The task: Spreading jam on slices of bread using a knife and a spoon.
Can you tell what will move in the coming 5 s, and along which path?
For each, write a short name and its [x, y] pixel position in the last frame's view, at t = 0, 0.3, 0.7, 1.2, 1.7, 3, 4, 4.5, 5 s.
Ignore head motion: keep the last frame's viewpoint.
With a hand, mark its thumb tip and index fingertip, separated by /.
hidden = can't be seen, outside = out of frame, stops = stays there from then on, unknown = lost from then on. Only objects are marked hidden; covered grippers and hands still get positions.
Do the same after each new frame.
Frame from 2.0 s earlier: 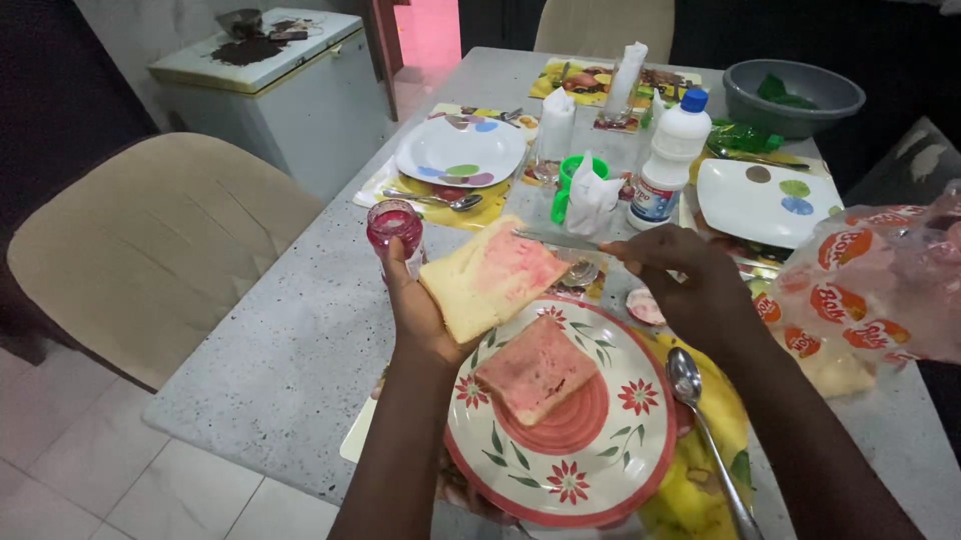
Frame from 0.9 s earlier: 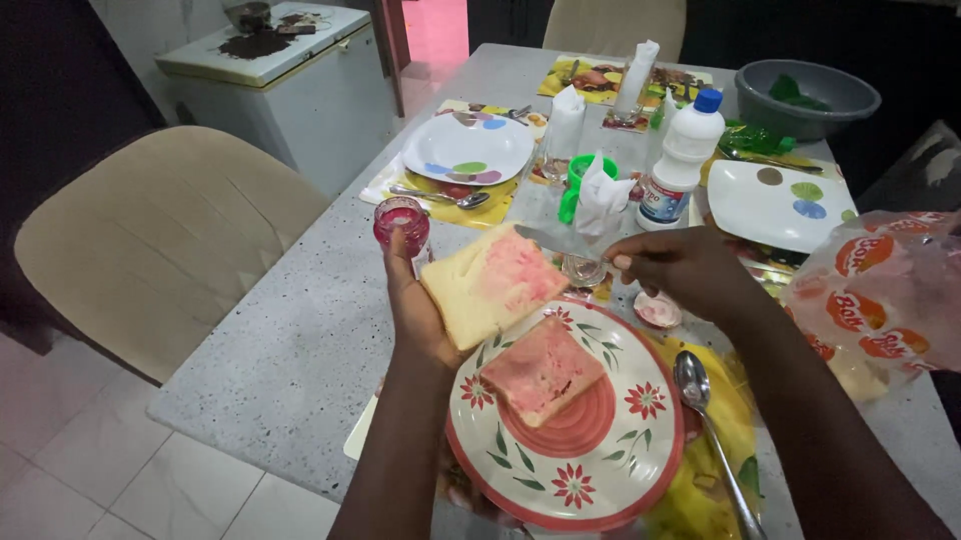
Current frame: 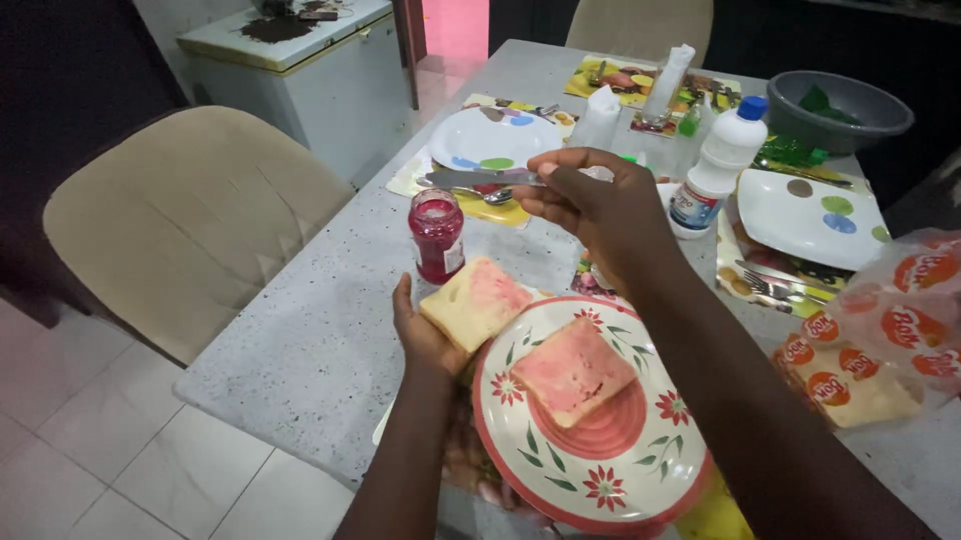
slice of bread with jam: [476, 303] [481, 302] [483, 303] [484, 303] [486, 301] [488, 304] [475, 309] [535, 265] [579, 233]
metal table knife: [518, 177] [474, 170] [449, 190] [452, 195] [463, 187] [511, 224] [592, 237] [634, 283] [659, 265]
left hand: [402, 279]/[467, 265] [404, 274]/[478, 260] [411, 275]/[479, 261] [410, 274]/[477, 259] [415, 268]/[484, 259] [416, 269]/[486, 262] [405, 278]/[469, 263] [442, 246]/[530, 223] [484, 201]/[570, 176]
right hand: [553, 164]/[539, 165] [479, 154]/[476, 156] [442, 169]/[456, 174] [448, 173]/[463, 192] [469, 154]/[467, 175] [550, 217]/[542, 223] [663, 274]/[638, 263] [675, 349]/[646, 313] [688, 313]/[670, 282]

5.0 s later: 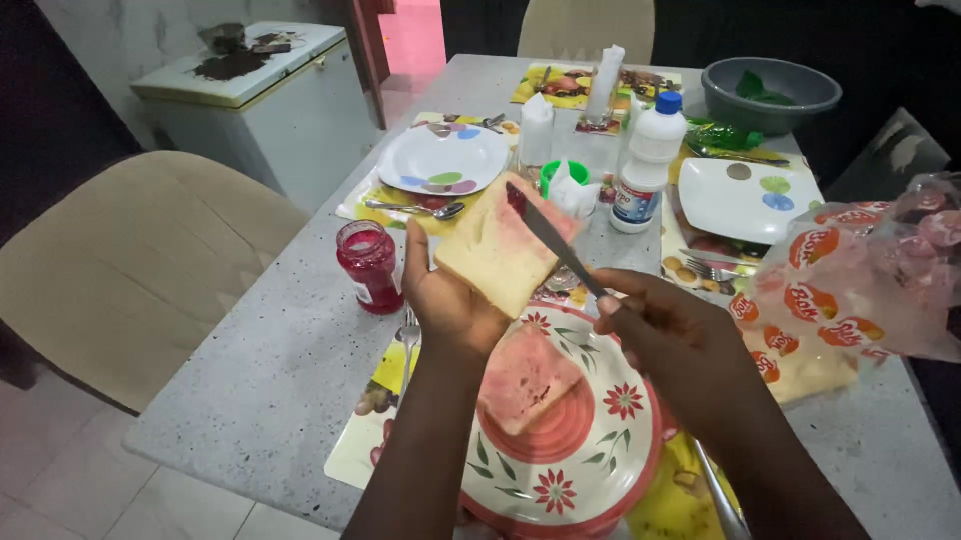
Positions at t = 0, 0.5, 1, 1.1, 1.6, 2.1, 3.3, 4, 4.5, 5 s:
slice of bread with jam: [506, 243] [504, 247] [506, 249] [505, 250] [502, 245] [493, 239] [529, 222] [524, 237] [521, 250] [514, 252]
metal table knife: [578, 267] [579, 246] [553, 272] [541, 284] [573, 263] [555, 294] [546, 260] [544, 264] [541, 267] [541, 276]
left hand: [408, 223]/[491, 190] [427, 212]/[499, 184] [416, 208]/[506, 179] [416, 209]/[499, 179] [406, 210]/[498, 179] [393, 201]/[488, 167] [460, 184]/[541, 177] [458, 192]/[533, 194] [453, 199]/[532, 208] [433, 203]/[518, 201]
right hand: [607, 311]/[593, 282] [606, 286]/[600, 256] [579, 314]/[573, 280] [575, 325]/[561, 286] [598, 294]/[588, 268] [576, 320]/[571, 290] [569, 293]/[557, 267] [577, 287]/[566, 260] [567, 297]/[558, 273] [570, 307]/[558, 279]

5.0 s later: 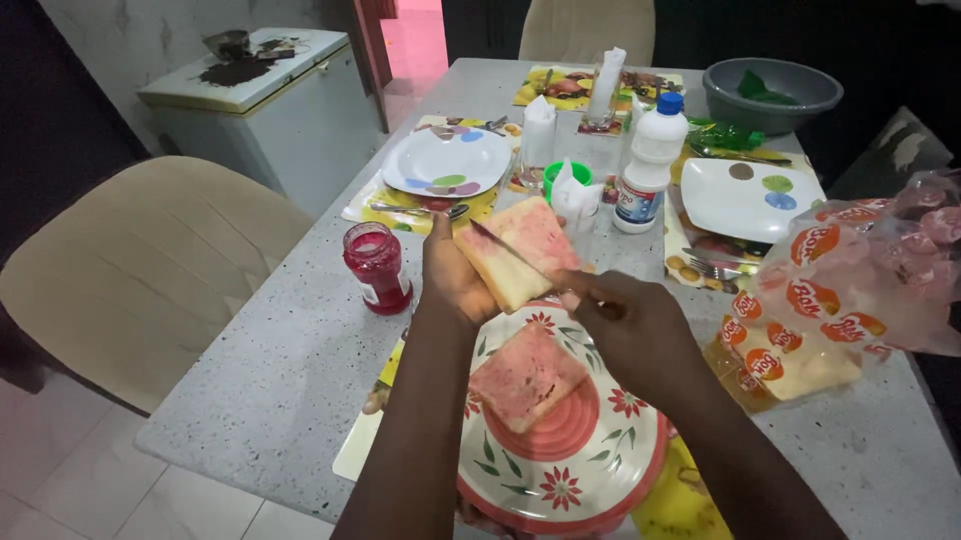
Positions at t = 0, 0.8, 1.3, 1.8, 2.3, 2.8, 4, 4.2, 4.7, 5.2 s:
slice of bread with jam: [517, 252] [488, 222] [488, 232] [491, 237] [508, 249] [494, 242] [492, 242] [496, 251] [478, 253] [504, 265]
metal table knife: [544, 276] [554, 277] [541, 278] [534, 296] [536, 283] [576, 252] [546, 293] [555, 297] [556, 275] [562, 254]
left hand: [435, 205]/[519, 201] [369, 229]/[478, 171] [375, 230]/[479, 180] [383, 219]/[489, 179] [413, 203]/[530, 192] [392, 206]/[516, 182] [400, 198]/[500, 163] [406, 196]/[514, 172] [407, 225]/[480, 186] [459, 216]/[513, 189]
right hand: [573, 306]/[560, 279] [584, 306]/[568, 277] [579, 317]/[558, 286] [565, 323]/[551, 298] [567, 309]/[557, 283] [607, 285]/[596, 259] [580, 327]/[566, 289] [577, 321]/[576, 289] [604, 303]/[566, 289] [585, 284]/[575, 255]

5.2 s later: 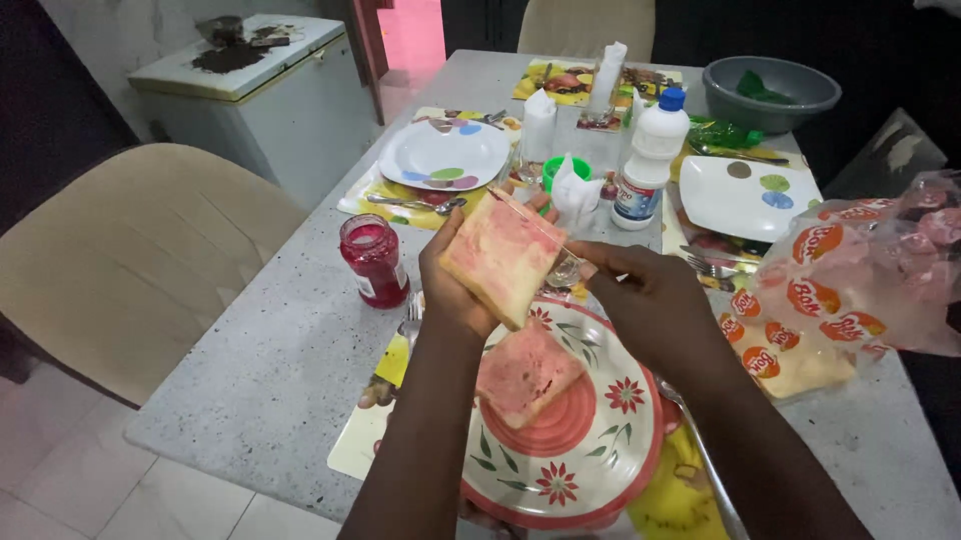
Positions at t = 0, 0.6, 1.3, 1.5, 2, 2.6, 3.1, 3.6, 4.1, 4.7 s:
slice of bread with jam: [503, 258] [506, 263] [489, 274] [481, 267] [481, 218] [481, 229] [497, 227] [491, 229] [498, 235] [489, 229]
metal table knife: [562, 247] [576, 250] [572, 279] [567, 289] [561, 276] [551, 293] [557, 271] [599, 243] [588, 259] [562, 268]
left hand: [459, 208]/[513, 181] [440, 206]/[522, 189] [424, 259]/[496, 247] [420, 255]/[485, 241] [381, 215]/[474, 173] [385, 216]/[471, 180] [395, 203]/[487, 173] [388, 214]/[484, 180] [390, 214]/[492, 178] [383, 232]/[482, 189]
right hand: [585, 278]/[574, 249] [600, 277]/[586, 254] [607, 312]/[585, 291] [597, 320]/[579, 298] [582, 311]/[571, 282] [580, 321]/[573, 299] [581, 303]/[575, 279] [628, 276]/[622, 251] [620, 283]/[609, 263] [586, 306]/[580, 272]

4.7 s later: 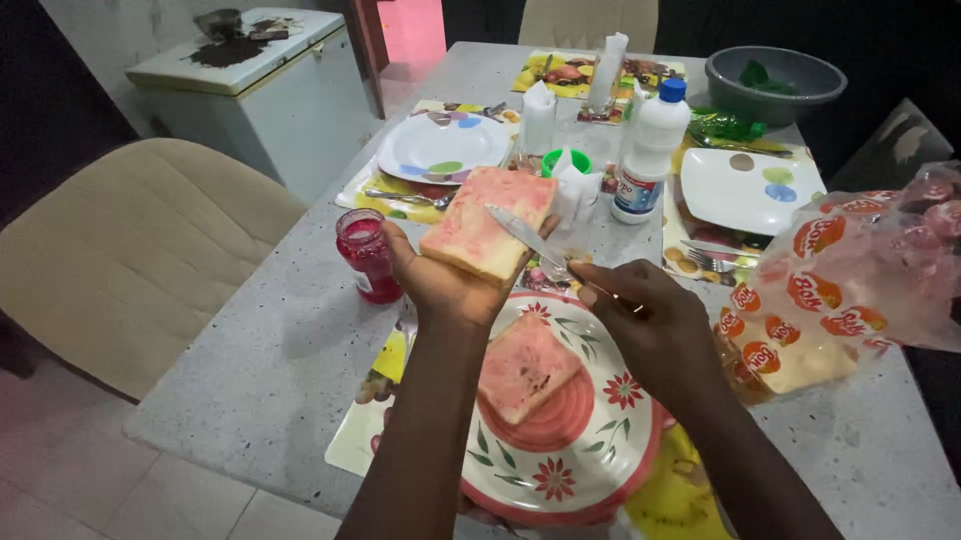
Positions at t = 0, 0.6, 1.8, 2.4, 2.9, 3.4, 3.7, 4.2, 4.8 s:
slice of bread with jam: [488, 224] [473, 226] [478, 238] [437, 289] [418, 309] [418, 298] [421, 295] [428, 298] [428, 299]
metal table knife: [562, 262] [604, 265] [565, 275] [551, 243] [398, 194] [371, 192] [368, 200] [378, 191] [392, 182]
left hand: [380, 227]/[480, 183] [369, 220]/[463, 175] [370, 222]/[467, 188] [359, 272]/[435, 241] [346, 277]/[426, 266] [351, 262]/[430, 259] stops
right hand: [586, 300]/[580, 266] [634, 298]/[625, 269] [592, 297]/[582, 282] [559, 256]/[553, 242] [421, 183]/[415, 184] [371, 169]/[384, 171] [355, 189]/[373, 193] [369, 174]/[379, 189] [399, 149]/[398, 168]

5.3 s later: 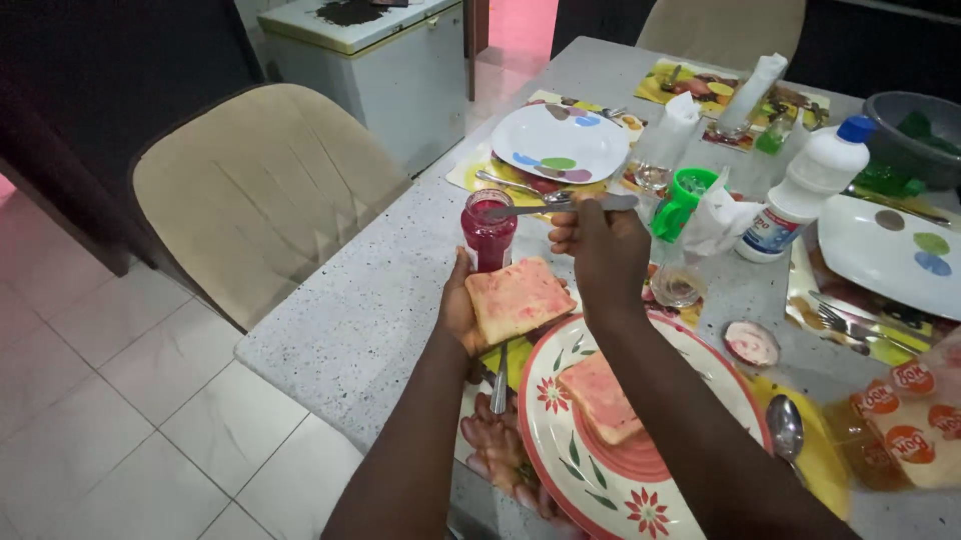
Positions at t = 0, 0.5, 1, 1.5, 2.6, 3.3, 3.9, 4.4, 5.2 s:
slice of bread with jam: [520, 299] [520, 302] [520, 306] [523, 305] [523, 301] [525, 303] [521, 311] [522, 315] [524, 321]
metal table knife: [559, 207] [557, 232] [573, 227] [505, 202] [562, 192] [576, 223] [602, 219] [604, 245] [669, 285]
left hand: [458, 247]/[528, 262] [461, 251]/[528, 266] [464, 255]/[527, 267] [466, 254]/[527, 268] [463, 249]/[528, 264] [465, 252]/[531, 267] [464, 257]/[532, 269] [456, 260]/[538, 274] [463, 267]/[546, 271]
right hand: [587, 200]/[578, 198] [595, 242]/[579, 240] [604, 227]/[593, 231] [495, 187]/[510, 202] [596, 166]/[572, 183] [619, 219]/[604, 218] [649, 218]/[632, 217] [640, 247]/[625, 246] [732, 354]/[694, 315]

